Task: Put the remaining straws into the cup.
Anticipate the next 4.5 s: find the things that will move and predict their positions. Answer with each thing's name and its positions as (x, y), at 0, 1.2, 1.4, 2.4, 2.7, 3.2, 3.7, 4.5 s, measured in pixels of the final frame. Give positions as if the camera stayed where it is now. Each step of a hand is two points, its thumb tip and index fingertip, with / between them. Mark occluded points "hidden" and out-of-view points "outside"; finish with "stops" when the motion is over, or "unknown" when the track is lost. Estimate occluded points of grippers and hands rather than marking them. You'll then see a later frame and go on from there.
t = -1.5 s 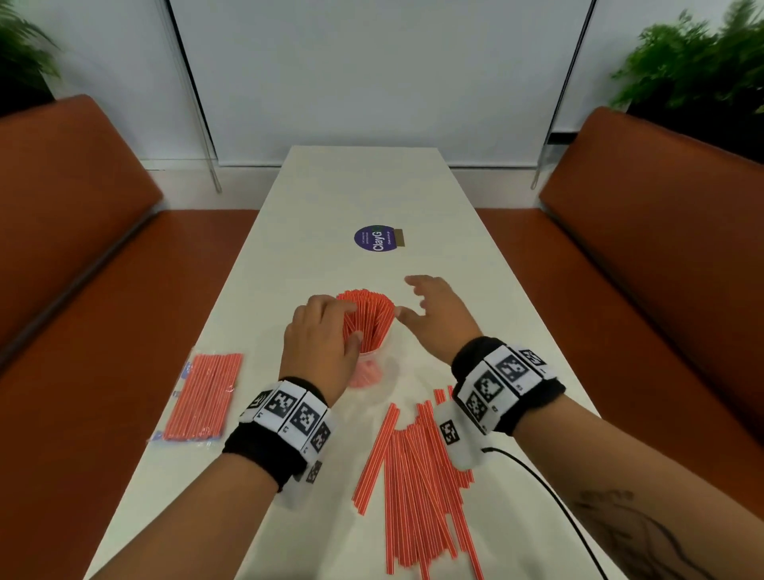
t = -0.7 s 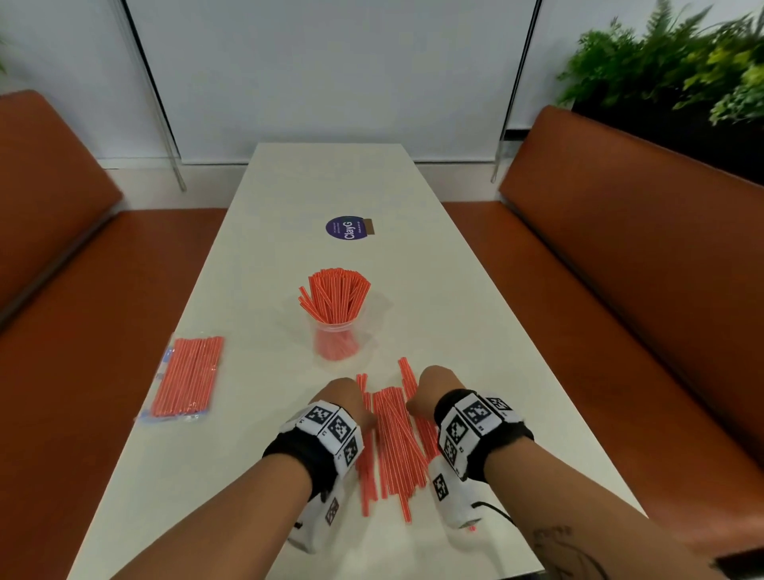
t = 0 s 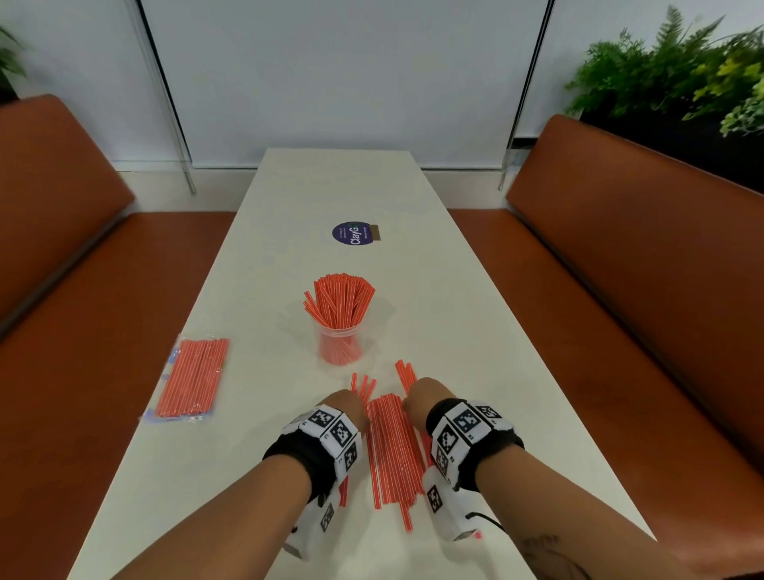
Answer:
bunch of red straws: (420, 419) (432, 321) (433, 305) (338, 262) (338, 273) hidden hidden hidden
small bunch of red straws: (355, 425) (359, 356) (380, 356) (275, 317) (274, 300) (313, 236) (346, 284) hidden
left hand: (357, 415)/(353, 420) (384, 357)/(382, 366) (413, 373)/(408, 364) (284, 304)/(291, 328) (282, 285)/(296, 301) (322, 226)/(333, 232) (351, 254)/(346, 242) (319, 271)/(312, 258)
right hand: (415, 398)/(416, 404) (427, 297)/(427, 309) (432, 278)/(431, 291) (326, 264)/(326, 274) (342, 275)/(334, 260) (375, 249)/(370, 244) (394, 285)/(389, 277) (364, 273)/(368, 242)

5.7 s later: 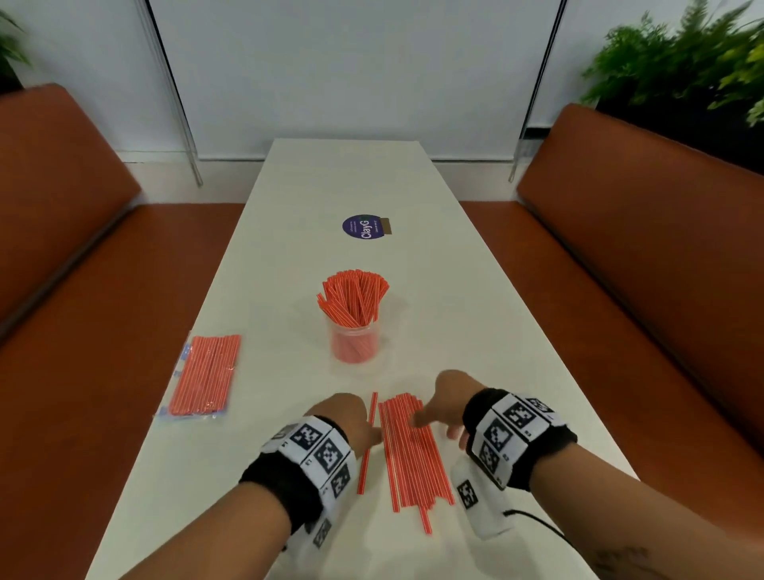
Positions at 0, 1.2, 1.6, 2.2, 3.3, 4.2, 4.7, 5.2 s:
bunch of red straws: (424, 451) (423, 412) (431, 398) (392, 423) (354, 291) hidden hidden hidden
small bunch of red straws: (400, 453) hidden (348, 396) (355, 389) (302, 312) (304, 280) (355, 273) hidden
right hand: (411, 423)/(439, 415) (418, 422)/(424, 413) (417, 399)/(427, 393) (403, 432)/(396, 438) (340, 270)/(346, 280) (341, 270)/(326, 250) (397, 252)/(385, 243) (357, 287)/(352, 264)

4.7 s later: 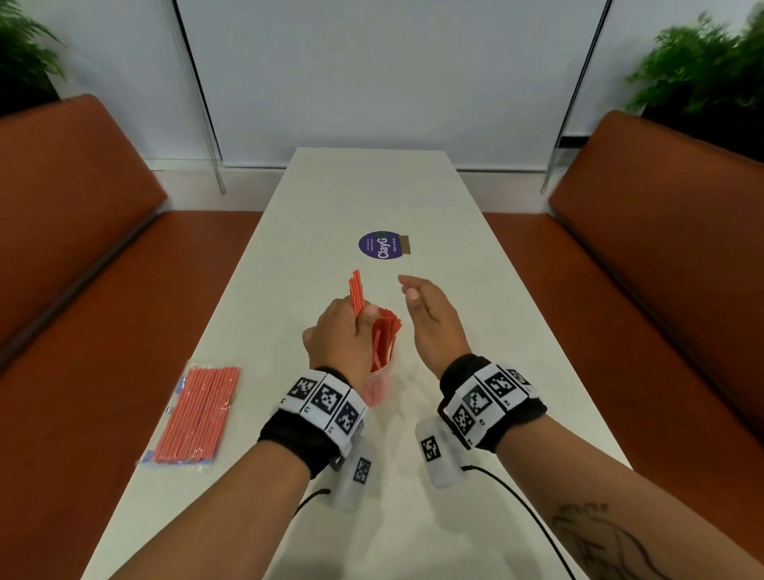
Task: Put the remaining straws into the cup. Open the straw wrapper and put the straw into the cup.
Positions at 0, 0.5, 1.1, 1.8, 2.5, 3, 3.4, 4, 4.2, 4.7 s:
left hand: (366, 299)/(368, 310) (354, 310)/(353, 293) (372, 355)/(327, 297) (372, 335)/(355, 299) (373, 345)/(356, 304) (354, 353)/(334, 300) (343, 346)/(334, 308) (313, 317)/(305, 301) (216, 338)/(200, 324) (174, 433)/(158, 426)
right hand: (412, 290)/(399, 277) (365, 328)/(361, 298) (359, 343)/(383, 300) (372, 311)/(364, 314) (377, 341)/(365, 306) (393, 338)/(380, 303) (372, 343)/(373, 303) (381, 306)/(391, 266) (294, 308)/(300, 274) (222, 412)/(226, 410)

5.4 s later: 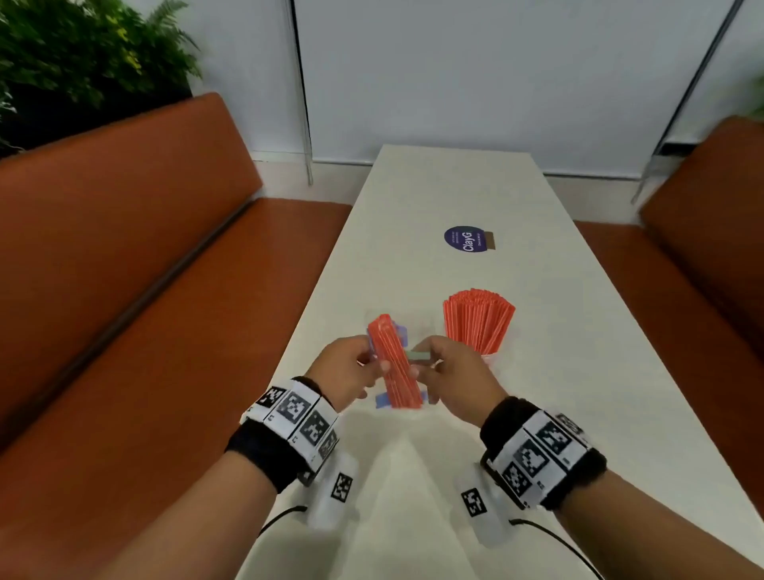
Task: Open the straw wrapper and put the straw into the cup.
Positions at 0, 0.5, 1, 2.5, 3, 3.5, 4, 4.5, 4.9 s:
clear plastic straw wrapper: (395, 364) (489, 410) (502, 412) (485, 410) (486, 420) (485, 422) (472, 465) stops
thick bundle of red straws: (395, 362) (495, 406) (505, 409) (492, 405) (504, 412) (526, 400) (564, 356) (567, 341) (522, 304)
left hand: (386, 361)/(390, 360) (466, 410)/(488, 421) (496, 414)/(494, 403) (487, 430)/(489, 412) (482, 433)/(489, 423) (496, 441)/(489, 424) (470, 436)/(467, 416) (457, 417)/(434, 373) (466, 333)/(441, 288)
right hand: (411, 369)/(412, 369) (499, 428)/(503, 428) (517, 420)/(516, 427) (498, 417)/(484, 385) (474, 416)/(470, 400) (500, 380)/(509, 388) (557, 319)/(562, 335) (570, 304)/(562, 319) (521, 270)/(519, 278)

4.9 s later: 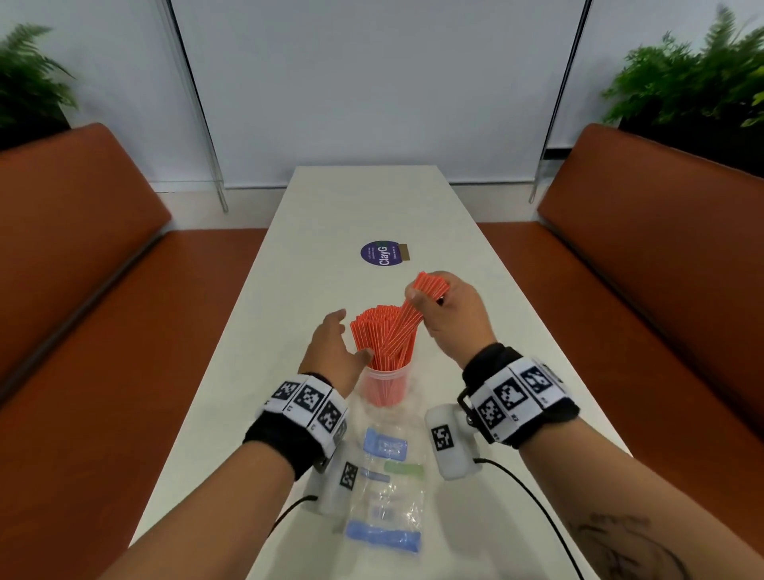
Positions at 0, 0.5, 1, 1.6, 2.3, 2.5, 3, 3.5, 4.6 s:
clear plastic straw wrapper: (388, 488) (388, 488) (388, 488) (388, 488) (388, 488) (388, 488) (388, 488) (388, 488) (235, 408)
thick bundle of red straws: (409, 317) (389, 336) hidden hidden hidden hidden hidden hidden hidden
left hand: (372, 350)/(344, 309) (382, 359)/(348, 313) (378, 354)/(371, 301) (384, 346)/(380, 295) (382, 353)/(386, 303) (382, 355)/(389, 304) (381, 354)/(379, 304) (365, 392)/(349, 385) (218, 425)/(217, 399)
right hand: (408, 284)/(408, 291) (386, 351)/(389, 313) (405, 340)/(387, 306) (418, 339)/(418, 322) (394, 329)/(389, 329) (393, 328)/(385, 331) (396, 347)/(390, 307) (425, 379)/(443, 372) (248, 417)/(258, 396)

